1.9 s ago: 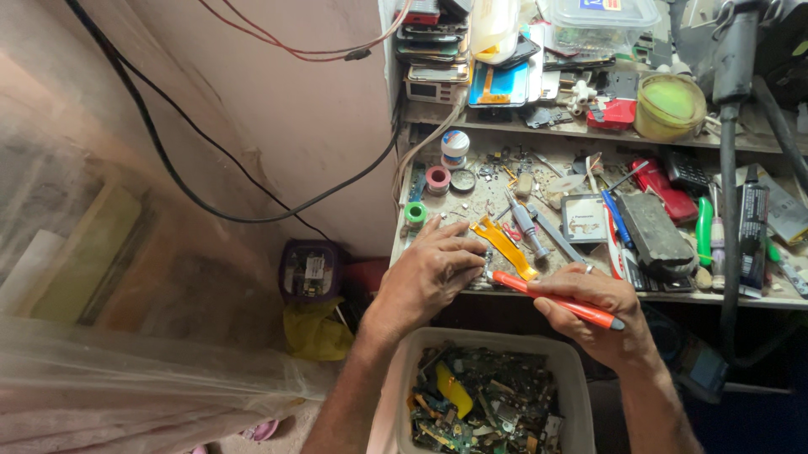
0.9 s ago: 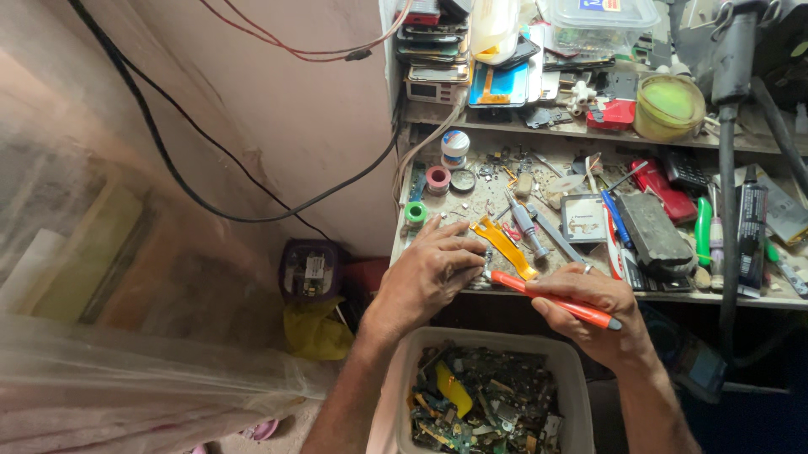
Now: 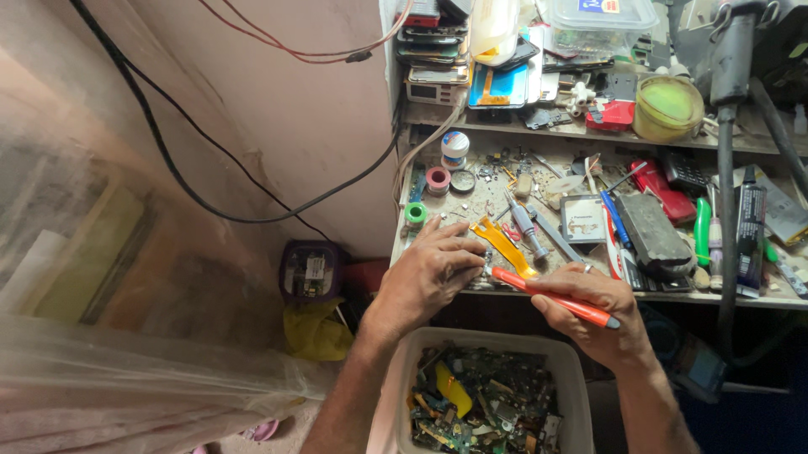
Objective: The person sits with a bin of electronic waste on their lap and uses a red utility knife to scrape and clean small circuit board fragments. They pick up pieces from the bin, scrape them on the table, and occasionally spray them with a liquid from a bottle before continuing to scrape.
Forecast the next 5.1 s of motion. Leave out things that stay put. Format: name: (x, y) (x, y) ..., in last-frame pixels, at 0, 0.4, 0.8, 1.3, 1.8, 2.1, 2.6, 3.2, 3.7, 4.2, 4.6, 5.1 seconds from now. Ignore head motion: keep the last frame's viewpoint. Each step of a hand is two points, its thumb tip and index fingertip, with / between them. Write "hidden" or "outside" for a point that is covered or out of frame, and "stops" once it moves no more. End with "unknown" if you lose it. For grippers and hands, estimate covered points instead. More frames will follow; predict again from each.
left hand: (477, 276)/(481, 266) (477, 276)/(482, 264) (477, 275)/(481, 265) (477, 276)/(482, 264) (477, 276)/(482, 266) (477, 275)/(483, 265) (477, 276)/(481, 266) (478, 276)/(482, 266) (479, 272)/(490, 242) (475, 287)/(479, 277) stops
right hand: (537, 301)/(533, 285) (538, 303)/(534, 288) (537, 304)/(533, 288) (540, 301)/(536, 285) (538, 303)/(532, 287) (537, 303)/(533, 287) (537, 302)/(532, 285) (547, 294)/(544, 279) (554, 291)/(543, 277) (545, 292)/(541, 279) (538, 294)/(535, 282) (533, 297)/(531, 280)

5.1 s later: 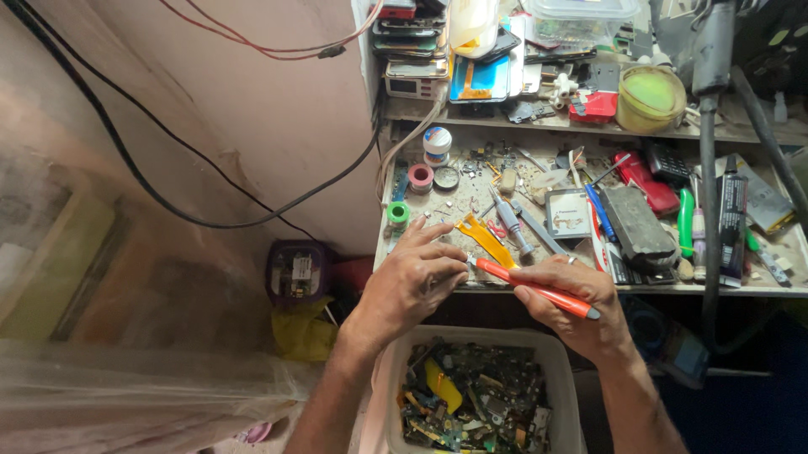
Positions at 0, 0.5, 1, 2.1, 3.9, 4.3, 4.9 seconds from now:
orange-red utility knife: (537, 289) (536, 289) (538, 292) (583, 252) (542, 248) stops
small circuit board fragment: (470, 262) (468, 262) (469, 266) (470, 269) (468, 242) (461, 233) (485, 272)
clear spray bottle: hidden hidden hidden hidden hidden outside (593, 368)
left hand: (463, 281)/(466, 272) (463, 281)/(466, 273) (462, 280)/(465, 272) (476, 285)/(470, 266) (474, 257)/(470, 224) (463, 251)/(459, 217) (481, 284)/(484, 257)
right hand: (519, 291)/(516, 274) (519, 292)/(516, 276) (521, 293)/(517, 279) (560, 209)/(575, 234) outside outside (642, 396)/(554, 320)

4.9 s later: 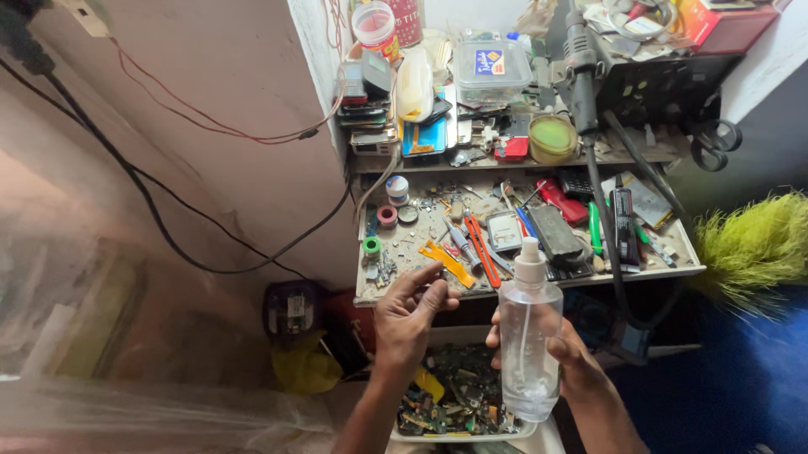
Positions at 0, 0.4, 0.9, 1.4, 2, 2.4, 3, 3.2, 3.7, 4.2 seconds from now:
small circuit board fragment: (443, 276) (461, 291) (462, 298) (473, 307) (473, 312) (470, 313) (468, 314) (470, 314) (470, 297) (425, 255)
clear spray bottle: (530, 335) (535, 350) (537, 377) (536, 381) (510, 372) (506, 373) (507, 374) (507, 374) (506, 360) (513, 225)
left hand: (441, 285)/(441, 266) (461, 308)/(457, 282) (471, 318)/(461, 282) (478, 325)/(472, 288) (476, 334)/(469, 296) (472, 333)/(468, 296) (473, 334)/(468, 299) (473, 335)/(468, 300) (467, 316)/(462, 284) (434, 270)/(426, 243)
right hand: (558, 345)/(503, 308) (564, 349)/(507, 302) (569, 343)/(506, 319) (553, 342)/(515, 289) (503, 343)/(490, 298) (499, 341)/(485, 301) (499, 338)/(483, 299) (499, 339)/(483, 302) (507, 319)/(497, 272) (517, 197)/(543, 160)

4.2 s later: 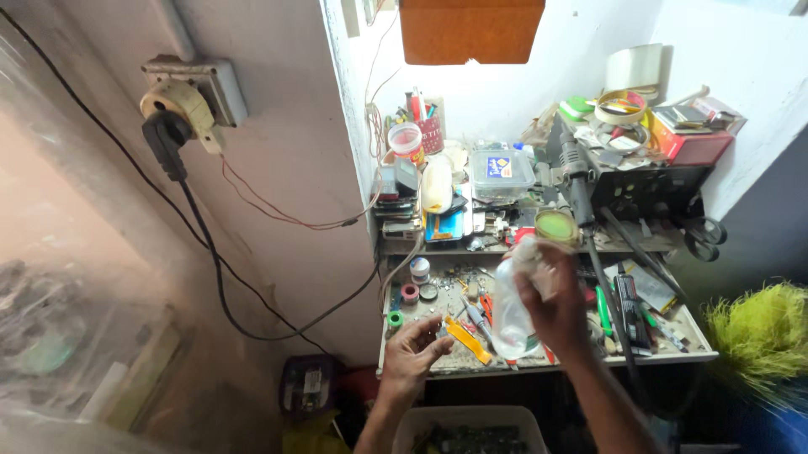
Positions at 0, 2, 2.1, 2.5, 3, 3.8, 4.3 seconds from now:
red and white toothbrush: (532, 320) (532, 320) (532, 320) (527, 305) (494, 332) (475, 351) (474, 355)

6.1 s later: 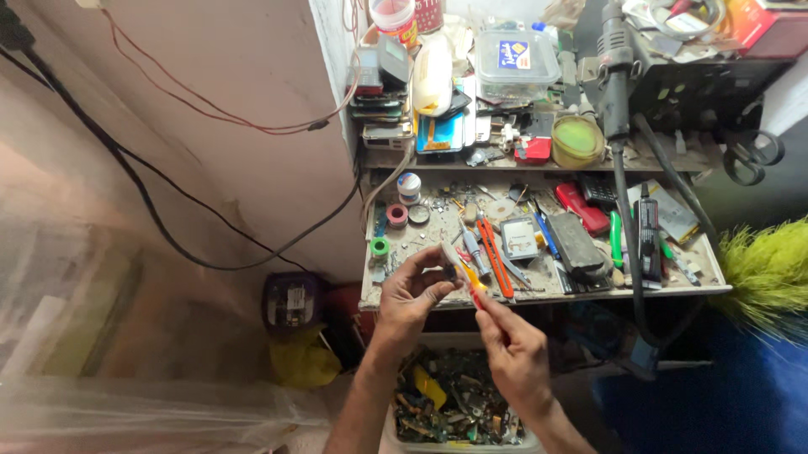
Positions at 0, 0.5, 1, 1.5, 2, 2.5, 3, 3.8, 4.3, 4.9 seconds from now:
small circuit board fragment: (451, 267) (444, 262) (444, 259) (451, 268) (442, 264) (436, 261) (432, 258) (437, 262) (441, 265) (445, 262)
red and white toothbrush: (476, 296) (478, 302) (470, 300) (472, 301) (471, 296) (469, 317) (465, 298) (472, 308) (474, 313) (496, 304)
left hand: (450, 289)/(445, 255) (440, 277)/(441, 252) (440, 272)/(441, 252) (454, 283)/(455, 256) (443, 282)/(443, 247) (438, 279)/(437, 243) (430, 275)/(429, 241) (440, 279)/(434, 243) (450, 279)/(432, 238) (452, 276)/(424, 234)
right hand: (484, 322)/(482, 295) (487, 326)/(482, 301) (476, 324)/(473, 300) (478, 323)/(477, 299) (479, 322)/(478, 299) (477, 337)/(476, 312) (473, 325)/(473, 301) (480, 329)/(478, 303) (480, 329)/(480, 301) (500, 324)/(502, 297)

